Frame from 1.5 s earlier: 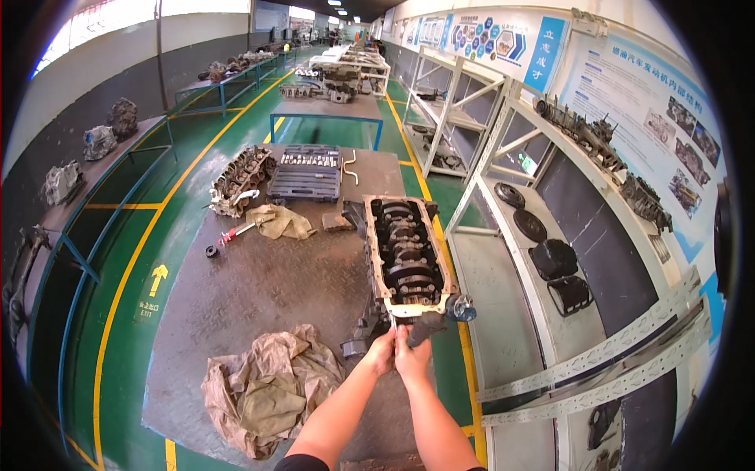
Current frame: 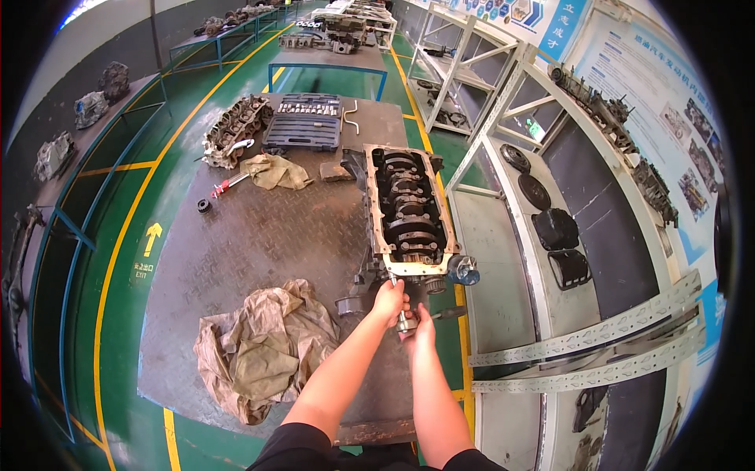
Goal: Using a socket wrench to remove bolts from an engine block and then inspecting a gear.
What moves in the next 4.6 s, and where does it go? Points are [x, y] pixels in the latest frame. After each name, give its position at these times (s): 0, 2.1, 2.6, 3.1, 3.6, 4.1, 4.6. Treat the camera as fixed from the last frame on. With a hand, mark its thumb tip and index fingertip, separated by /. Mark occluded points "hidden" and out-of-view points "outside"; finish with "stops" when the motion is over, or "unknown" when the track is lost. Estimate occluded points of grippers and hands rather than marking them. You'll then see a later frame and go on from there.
ratchet socket wrench with black grip: [434, 318] [432, 319] [414, 318] [440, 313] [433, 319] [441, 315] [434, 315]
right hand: [424, 306]/[418, 309] [417, 305]/[420, 305] [397, 313]/[401, 312] [416, 305]/[409, 311] [400, 310]/[399, 311] [408, 310]/[408, 311] [411, 308]/[406, 313]

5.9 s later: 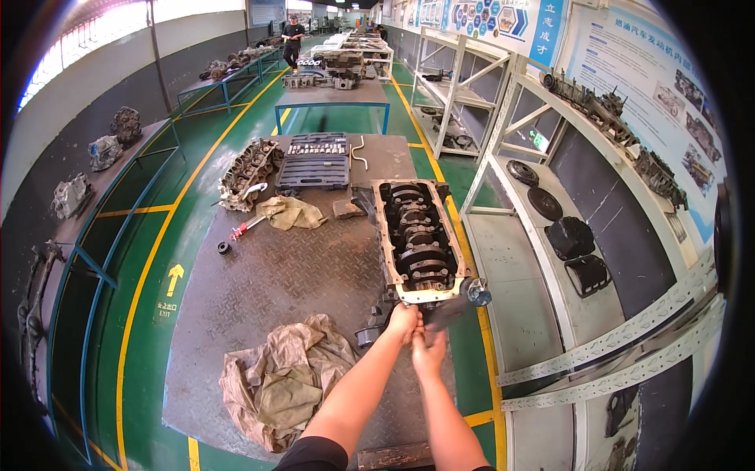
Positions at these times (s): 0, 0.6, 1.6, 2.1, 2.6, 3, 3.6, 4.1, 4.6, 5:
ratchet socket wrench with black grip: [434, 323] [441, 335] [453, 333] [386, 350] [464, 329] [460, 329] [471, 329] [441, 341] [446, 332] [448, 330]
right hand: [417, 333]/[423, 329] [416, 338]/[420, 339] [419, 336]/[419, 338] [406, 344]/[411, 343] [433, 333]/[436, 335] [423, 338]/[427, 337] [438, 336]/[442, 333] [434, 339]/[439, 339] [447, 334]/[447, 337] [445, 330]/[449, 335]

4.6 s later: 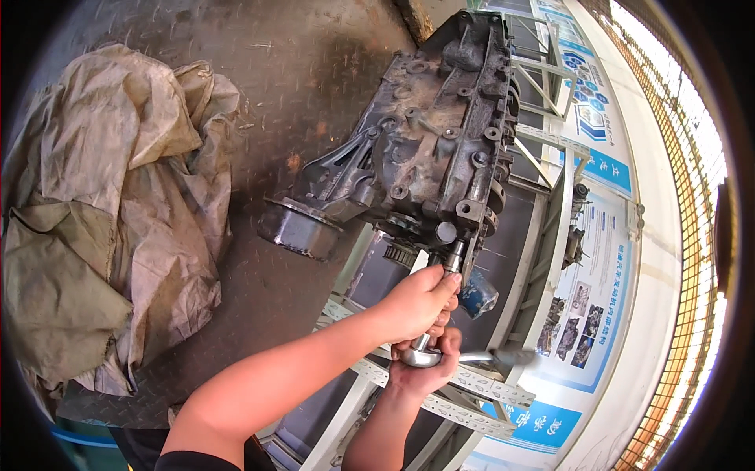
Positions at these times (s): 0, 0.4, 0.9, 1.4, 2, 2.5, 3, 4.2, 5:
ratchet socket wrench with black grip: [470, 357] [472, 354] [477, 368] [458, 368] [465, 354] [444, 354] [444, 347] outside hidden
left hand: [461, 279]/[458, 294] [460, 281]/[455, 292] [455, 276]/[445, 286] [451, 274]/[433, 279] [448, 268]/[450, 282] [425, 252]/[423, 269] [419, 240]/[413, 259] unknown
right hand: [448, 343]/[439, 343] [452, 339]/[445, 344] [440, 341]/[444, 339] [427, 339]/[430, 333] [440, 338]/[435, 328] [445, 327]/[443, 324] [447, 307]/[442, 313] [296, 373]/[292, 371] [239, 412]/[240, 413]

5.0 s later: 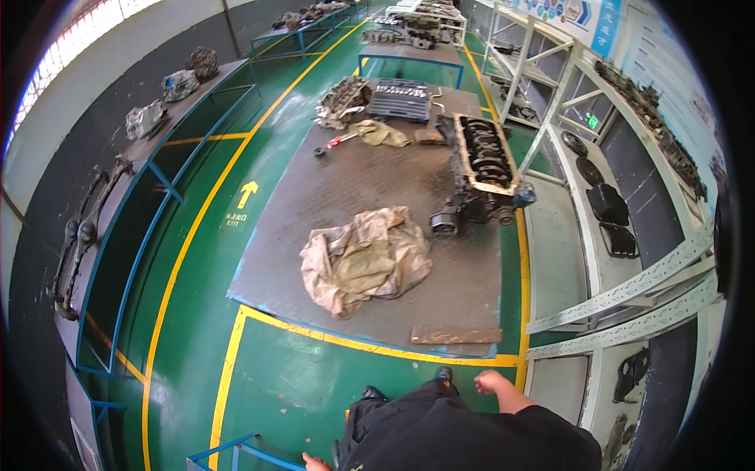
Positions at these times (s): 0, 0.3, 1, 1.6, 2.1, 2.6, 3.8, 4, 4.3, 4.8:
ratchet socket wrench with black grip: [273, 387] [239, 385] [172, 292] [168, 218] [220, 214] [278, 243] [298, 234] stops
small toothed metal gear: [320, 152] [320, 152] [320, 152] [320, 152] [320, 152] [320, 152] [228, 240] [204, 284] [170, 335] [233, 440]
left hand: [300, 449]/[312, 459] [207, 402]/[225, 410] [134, 321]/[150, 332] [132, 229]/[140, 241] [204, 188]/[204, 195] [304, 161]/[309, 154] [242, 234]/[239, 246] [215, 279]/[216, 295] [184, 328]/[184, 349] [241, 425]/[259, 448]
right hand: [474, 381]/[476, 385] [380, 346]/[383, 345] [183, 315]/[187, 315] [173, 234]/[172, 237] [219, 210]/[218, 217] [286, 248]/[279, 249] [197, 296]/[200, 297] [150, 344]/[149, 345] [160, 369]/[161, 369] [226, 465]/[229, 465]

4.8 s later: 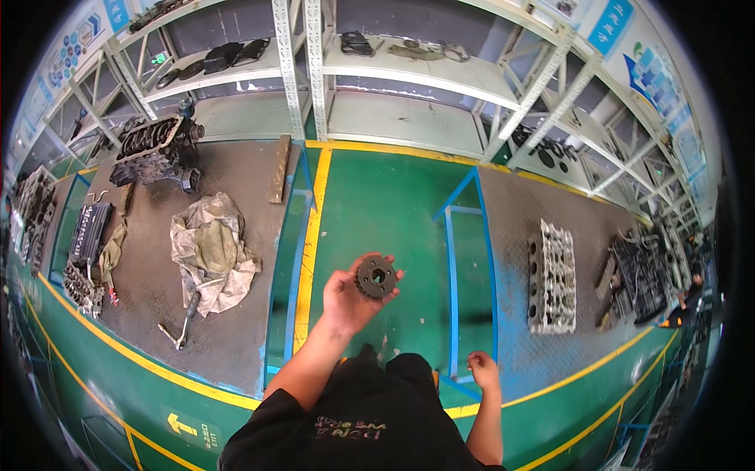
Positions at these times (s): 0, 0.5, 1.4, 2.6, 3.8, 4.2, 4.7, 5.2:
small toothed metal gear: [376, 277] [432, 133] [332, 70] [212, 142] [183, 131] [184, 134] stops
left hand: [352, 271]/[377, 253] [437, 153]/[418, 123] [334, 75]/[328, 78] [215, 136]/[210, 152] [186, 127]/[180, 141] [186, 127]/[180, 141] [188, 146]/[183, 152] [189, 149]/[184, 154]
right hand: [469, 361]/[469, 360] [454, 172]/[445, 164] [345, 77]/[338, 78] [262, 127]/[264, 129] [255, 120]/[255, 123] [251, 121]/[250, 124] [252, 114]/[254, 116] [247, 116]/[250, 118]

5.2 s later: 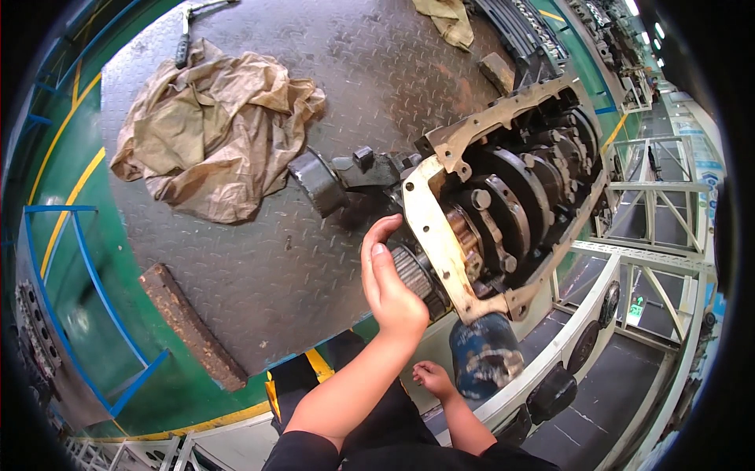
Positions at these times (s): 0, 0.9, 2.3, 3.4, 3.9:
small toothed metal gear: [409, 274] [409, 244] [416, 283] stops
long wooden block: [192, 327] [192, 327] [236, 379] [336, 190] [348, 219]
left hand: [373, 249]/[390, 224] [363, 198]/[396, 192] [87, 256]/[92, 255] [227, 125]/[200, 122] [227, 126]/[199, 123]
right hand: [419, 368]/[414, 369] [432, 388]/[430, 388] [206, 374]/[231, 372] [338, 167]/[346, 188] [351, 190]/[341, 212]

